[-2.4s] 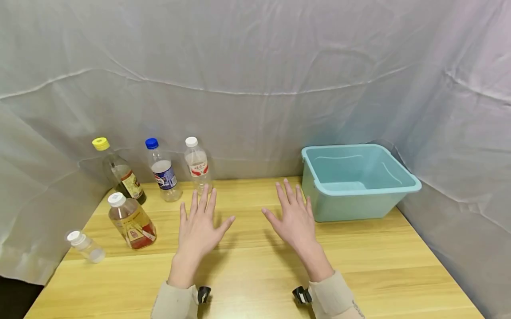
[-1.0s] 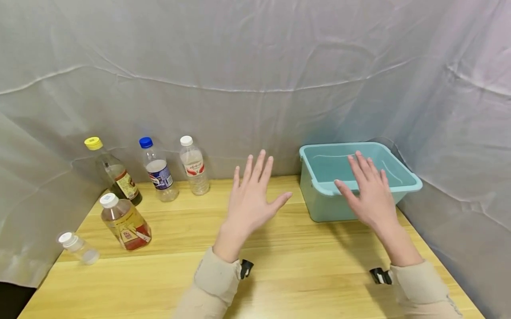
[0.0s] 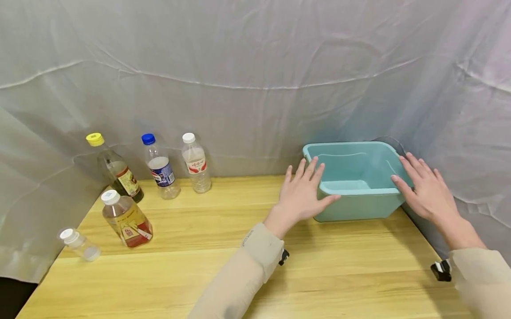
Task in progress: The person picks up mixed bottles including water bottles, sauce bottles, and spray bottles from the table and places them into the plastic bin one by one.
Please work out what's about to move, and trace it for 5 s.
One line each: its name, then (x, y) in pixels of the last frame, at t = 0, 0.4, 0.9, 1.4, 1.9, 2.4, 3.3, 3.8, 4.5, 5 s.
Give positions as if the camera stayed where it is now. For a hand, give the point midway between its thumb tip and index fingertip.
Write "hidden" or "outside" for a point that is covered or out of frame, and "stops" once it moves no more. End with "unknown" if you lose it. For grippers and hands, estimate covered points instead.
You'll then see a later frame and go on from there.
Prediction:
teal plastic bin: (359, 180) (359, 180) (356, 179) (344, 181) (324, 185) (298, 188) (261, 194) (254, 196) stops
left hand: (333, 178) (334, 176) (331, 176) (318, 179) (296, 182) (266, 186) (222, 194) (215, 195) (171, 185) (107, 188)
right hand: (399, 167) (402, 168) (400, 170) (387, 172) (368, 176) (343, 178) (304, 190) (298, 192) (302, 191) (305, 189)

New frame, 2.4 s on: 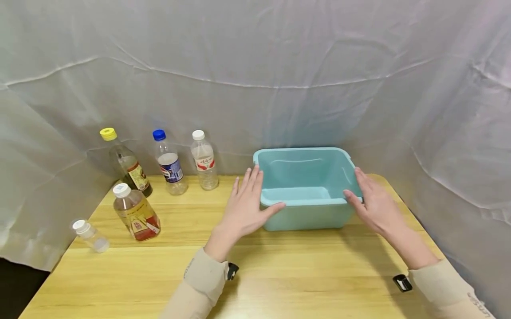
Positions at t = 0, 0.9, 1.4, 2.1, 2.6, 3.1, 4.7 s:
teal plastic bin: (306, 188) (268, 193) (262, 195) stops
left hand: (274, 185) (230, 192) (223, 192) (180, 181) (119, 182) (119, 190) (129, 198)
right hand: (352, 180) (312, 190) (306, 192) (310, 191) stops

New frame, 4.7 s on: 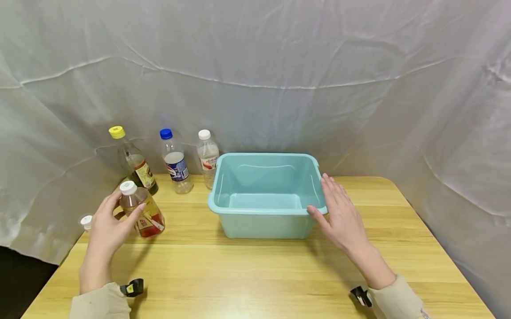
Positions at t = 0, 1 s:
yellow-labeled bottle with reddish liquid: (145, 212) (155, 193)
left hand: (136, 196) (150, 181)

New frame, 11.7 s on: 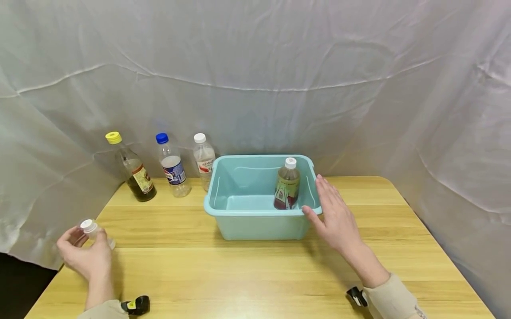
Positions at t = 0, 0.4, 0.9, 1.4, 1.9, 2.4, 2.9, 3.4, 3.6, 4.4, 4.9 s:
small clear spray bottle: (96, 233) (97, 228) (102, 216) (108, 196) (128, 179) (153, 162) (184, 153) (212, 152) (221, 152) (250, 162) (260, 181)
left hand: (92, 228) (94, 223) (96, 209) (103, 188) (123, 169) (151, 153) (180, 144) (210, 143) (220, 145) (250, 155) (264, 174)

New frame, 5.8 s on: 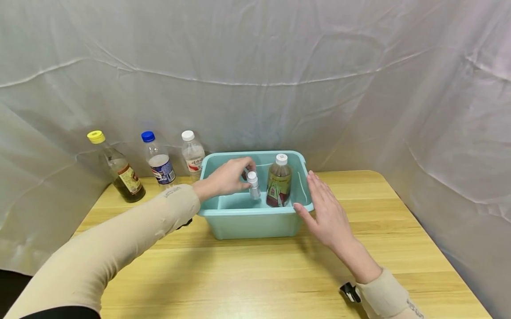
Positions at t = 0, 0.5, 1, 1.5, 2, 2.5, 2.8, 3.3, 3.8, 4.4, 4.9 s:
left hand: (255, 179) (256, 183) (258, 180) (258, 179) (253, 162) (219, 141) (192, 136) (187, 145) (190, 149) stops

